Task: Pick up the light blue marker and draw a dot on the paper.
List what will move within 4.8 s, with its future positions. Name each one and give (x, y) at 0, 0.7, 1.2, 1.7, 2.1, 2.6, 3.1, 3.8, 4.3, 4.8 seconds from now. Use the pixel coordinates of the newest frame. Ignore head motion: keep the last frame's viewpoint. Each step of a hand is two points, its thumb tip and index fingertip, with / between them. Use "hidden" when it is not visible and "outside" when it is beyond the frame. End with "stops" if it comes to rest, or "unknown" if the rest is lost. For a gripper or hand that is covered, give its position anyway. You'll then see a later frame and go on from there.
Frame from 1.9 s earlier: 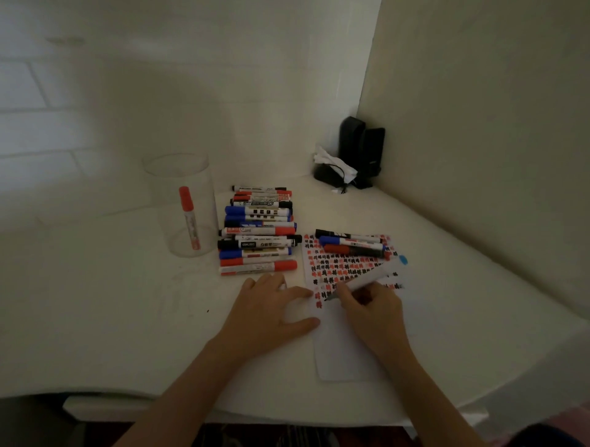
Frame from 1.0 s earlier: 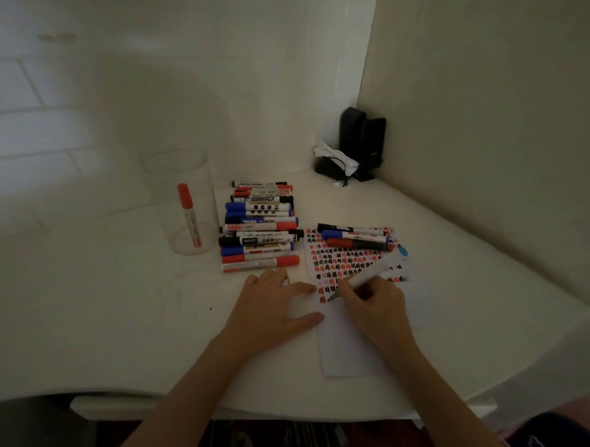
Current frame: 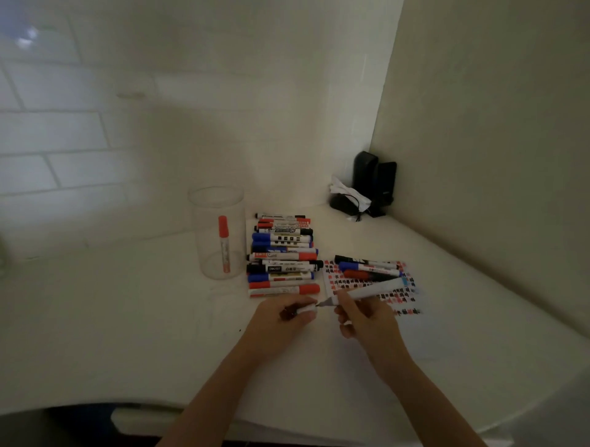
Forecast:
white marker with light blue ends: (365, 292) (339, 290) (348, 280) (359, 283) (333, 295) (387, 283) (396, 308) (390, 307) (388, 307) (397, 307)
left hand: (315, 309)/(317, 297) (306, 302)/(311, 301) (308, 293)/(311, 279) (311, 296)/(319, 301) (312, 305)/(320, 289) (330, 327)/(323, 296) (338, 336)/(334, 311) (339, 339)/(333, 312) (339, 340)/(334, 313) (301, 301)/(309, 277)
right hand: (340, 293)/(334, 299) (314, 297)/(317, 294) (320, 282)/(317, 275) (347, 292)/(360, 284) (311, 295)/(316, 294) (375, 278)/(365, 281) (366, 308)/(366, 322) (361, 309)/(363, 325) (359, 312)/(363, 327) (368, 305)/(371, 322)

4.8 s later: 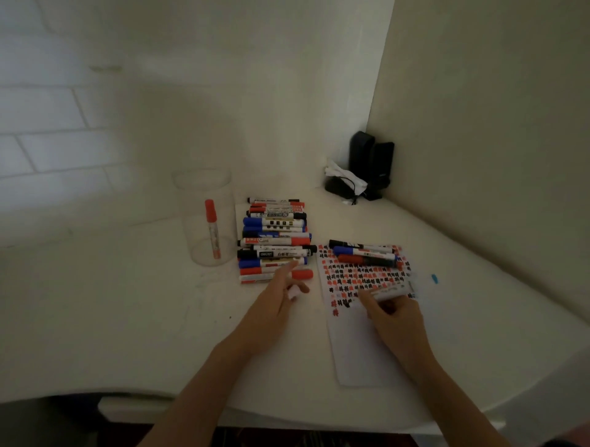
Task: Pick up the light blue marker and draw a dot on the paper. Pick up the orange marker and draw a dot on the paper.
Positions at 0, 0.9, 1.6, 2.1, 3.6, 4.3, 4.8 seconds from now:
white marker with light blue ends: (392, 291) (342, 274) (331, 278) (328, 275) (368, 265) stops
orange-capped marker: (272, 276) (272, 276) (272, 276) (272, 276) (291, 267) (351, 281) (384, 288)
left hand: (293, 287)/(301, 262) (281, 277)/(289, 278) (287, 283)/(290, 277) (287, 284)/(292, 279) (293, 271)/(284, 250) (327, 293)/(331, 284) (343, 321)/(332, 291)
right hand: (362, 290)/(365, 307) (320, 267)/(308, 280) (310, 275)/(304, 281) (308, 272)/(303, 279) (299, 272)/(298, 263) (333, 282)/(326, 286) (363, 285)/(366, 304)

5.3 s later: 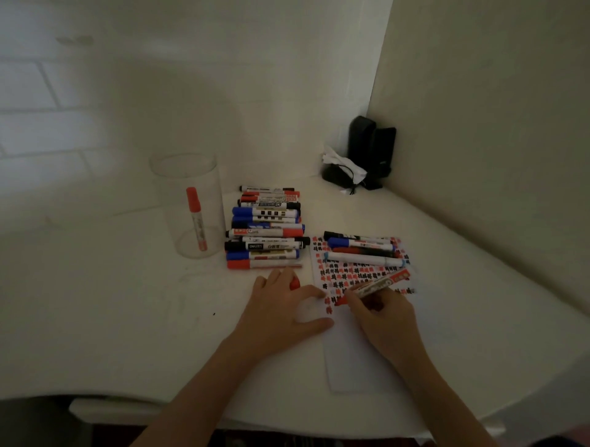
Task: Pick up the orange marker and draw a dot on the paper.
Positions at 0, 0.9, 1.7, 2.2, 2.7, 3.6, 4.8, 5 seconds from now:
orange-capped marker: (373, 287) (372, 288) (376, 270) (333, 272) (311, 274) (246, 272) (195, 218) (195, 218)
left hand: (332, 318)/(323, 287) (332, 317)/(322, 286) (287, 289)/(293, 274) (280, 281)/(284, 272) (280, 282)/(285, 275) (233, 257)/(224, 228) (235, 241)/(240, 231) (251, 265)/(254, 241)
right hand: (347, 288)/(354, 299) (343, 292)/(352, 301) (354, 262)/(347, 274) (310, 266)/(303, 276) (289, 272)/(290, 283) (244, 292)/(252, 284) (272, 266)/(275, 256) (271, 268)/(273, 261)

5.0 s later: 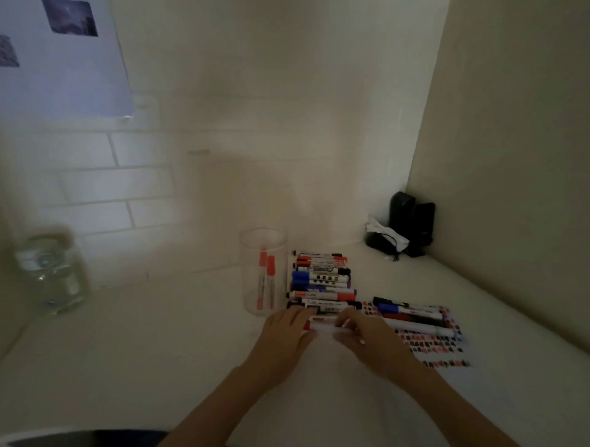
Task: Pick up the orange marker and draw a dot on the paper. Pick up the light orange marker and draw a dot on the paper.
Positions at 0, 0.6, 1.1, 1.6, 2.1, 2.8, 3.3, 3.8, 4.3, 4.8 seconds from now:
light orange marker: (327, 327) (391, 333) (447, 349) (438, 357) (432, 360) (433, 361) (451, 354) (408, 334) (387, 333) (376, 325)
left hand: (314, 326)/(315, 304) (375, 342)/(374, 343) (388, 378)/(377, 344) (390, 381)/(375, 346) (390, 379)/(374, 346) (388, 380)/(374, 347) (345, 335)/(354, 314) (352, 340)/(356, 331) (348, 337)/(354, 334) (345, 334)/(349, 324)
right hand: (332, 330)/(333, 323) (374, 328)/(371, 347) (423, 346)/(421, 349) (413, 356)/(418, 373) (408, 359)/(413, 369) (409, 359)/(415, 369) (426, 349)/(422, 360) (393, 324)/(386, 333) (375, 327)/(373, 337) (358, 320)/(355, 327)

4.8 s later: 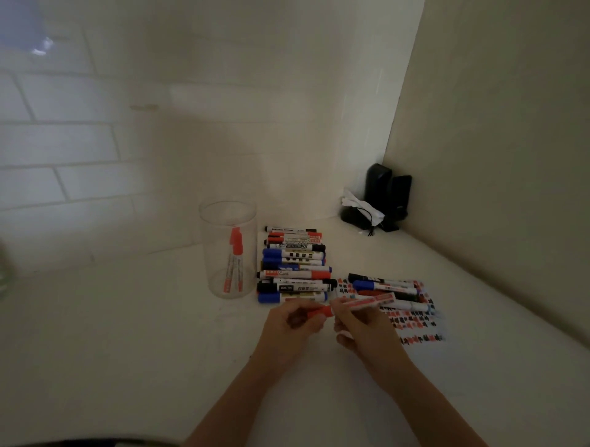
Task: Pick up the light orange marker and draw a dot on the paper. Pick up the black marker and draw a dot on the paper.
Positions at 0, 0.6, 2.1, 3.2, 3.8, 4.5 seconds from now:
light orange marker: (353, 305) (380, 320) (392, 310) stops
black-capped marker: (293, 288) (293, 288) (358, 335) (415, 327) stops
left hand: (320, 315)/(324, 305) (310, 319)/(318, 304) (341, 344)/(342, 320) (366, 368)/(348, 327) stops
right hand: (334, 301)/(330, 307) (384, 317)/(381, 309) (349, 327)/(344, 345) (384, 333)/(394, 353) stops

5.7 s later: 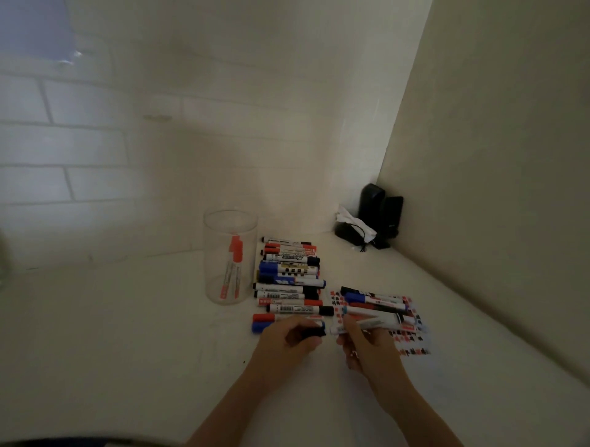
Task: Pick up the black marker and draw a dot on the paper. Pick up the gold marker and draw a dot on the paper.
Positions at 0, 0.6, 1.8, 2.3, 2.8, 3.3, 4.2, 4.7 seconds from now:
black-capped marker: (371, 323) (342, 322) (386, 330) (404, 333) stops
blue-capped marker with gold label: (272, 326) (272, 326) (288, 326) (291, 316) (338, 330) (351, 332) (402, 338) (398, 340)
left hand: (316, 337)/(320, 324) (313, 336)/(316, 322) (275, 335)/(277, 319) (278, 317)/(278, 306) (323, 339)/(325, 325) (348, 340)/(354, 337) (357, 378)/(342, 341) (355, 380)/(340, 341)
right hand: (342, 316)/(335, 329) (328, 316)/(326, 328) (386, 326)/(384, 321) (342, 326)/(340, 332) (335, 320)/(328, 334) (345, 324)/(344, 341) (380, 335)/(381, 348) (379, 343)/(383, 352)

